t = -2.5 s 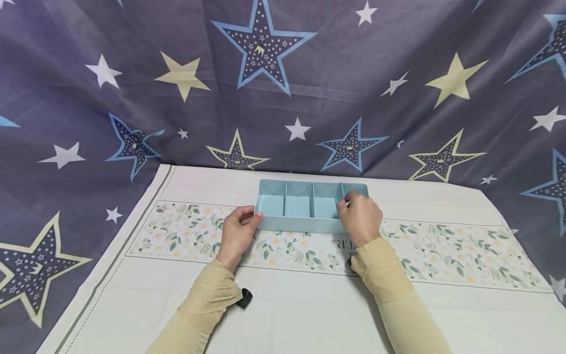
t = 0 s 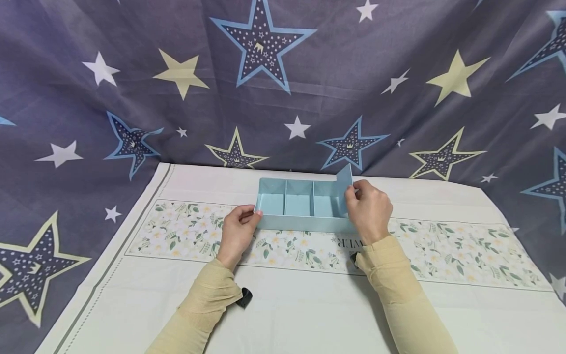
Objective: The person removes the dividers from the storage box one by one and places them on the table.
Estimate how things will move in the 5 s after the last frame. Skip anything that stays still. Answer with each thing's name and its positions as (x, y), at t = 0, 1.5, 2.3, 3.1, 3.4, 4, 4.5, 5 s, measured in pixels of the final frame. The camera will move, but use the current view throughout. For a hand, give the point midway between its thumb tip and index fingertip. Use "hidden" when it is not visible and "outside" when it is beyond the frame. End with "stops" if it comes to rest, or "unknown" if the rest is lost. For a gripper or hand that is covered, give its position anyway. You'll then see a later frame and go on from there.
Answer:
light blue plastic divider: (345, 189) (321, 207) (304, 217) (294, 247) (290, 252) (284, 256) (280, 260) (279, 260)
right hand: (345, 186) (324, 201) (305, 211) (296, 240) (292, 247) (286, 254) (282, 257) (280, 258)

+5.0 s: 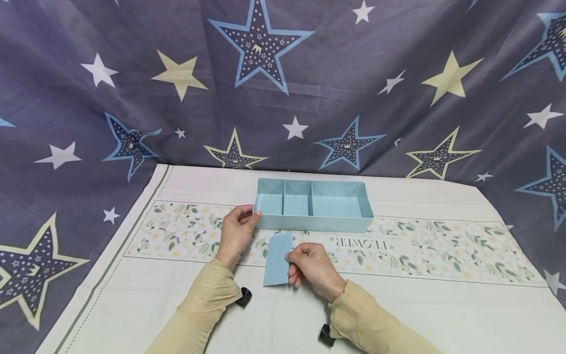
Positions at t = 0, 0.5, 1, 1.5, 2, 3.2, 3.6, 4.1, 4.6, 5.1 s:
right hand: (280, 257) (279, 260) (279, 265) (279, 267) (281, 267) (280, 265) (282, 259) (286, 250) (290, 241) (295, 237)

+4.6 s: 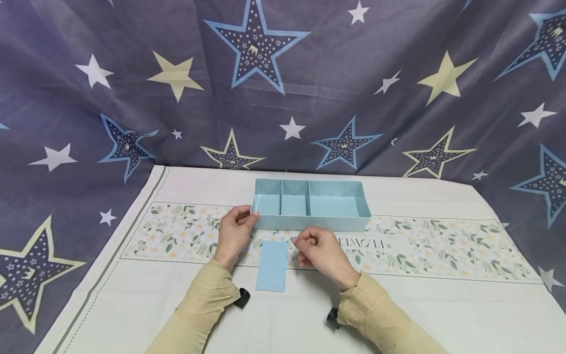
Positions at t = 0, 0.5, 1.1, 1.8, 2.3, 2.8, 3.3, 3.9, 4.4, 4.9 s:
right hand: (288, 241) (292, 237) (298, 230) (302, 220) (306, 211) (309, 205) (306, 200) (306, 196) stops

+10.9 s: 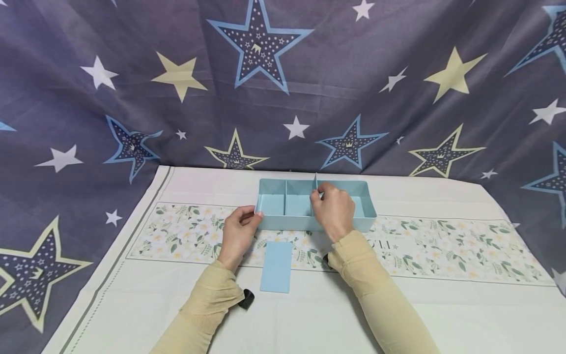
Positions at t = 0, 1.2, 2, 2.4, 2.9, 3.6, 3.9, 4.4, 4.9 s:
light blue plastic divider: (315, 193) (315, 189) (315, 188) (315, 188) (315, 187) (314, 189) (312, 192) (312, 198) (312, 205)
right hand: (309, 190) (312, 187) (313, 185) (313, 185) (313, 184) (312, 186) (313, 188) (313, 195) (315, 202)

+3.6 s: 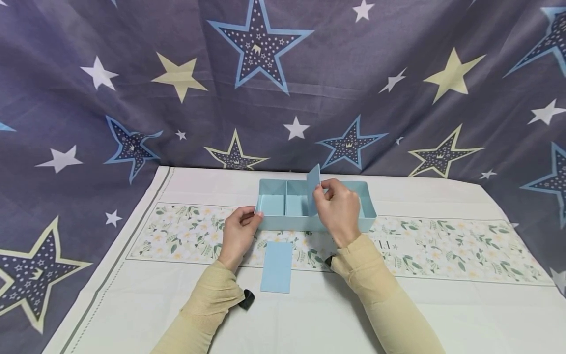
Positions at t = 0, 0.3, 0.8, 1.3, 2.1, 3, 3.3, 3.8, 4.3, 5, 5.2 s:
light blue plastic divider: (314, 190) (312, 192) (312, 199) (312, 205) (314, 219) (317, 236) (317, 241) (316, 251) (317, 260) (315, 265) (315, 265)
right hand: (312, 186) (313, 188) (313, 195) (315, 202) (317, 216) (321, 234) (321, 239) (321, 247) (320, 255) (317, 258) (316, 259)

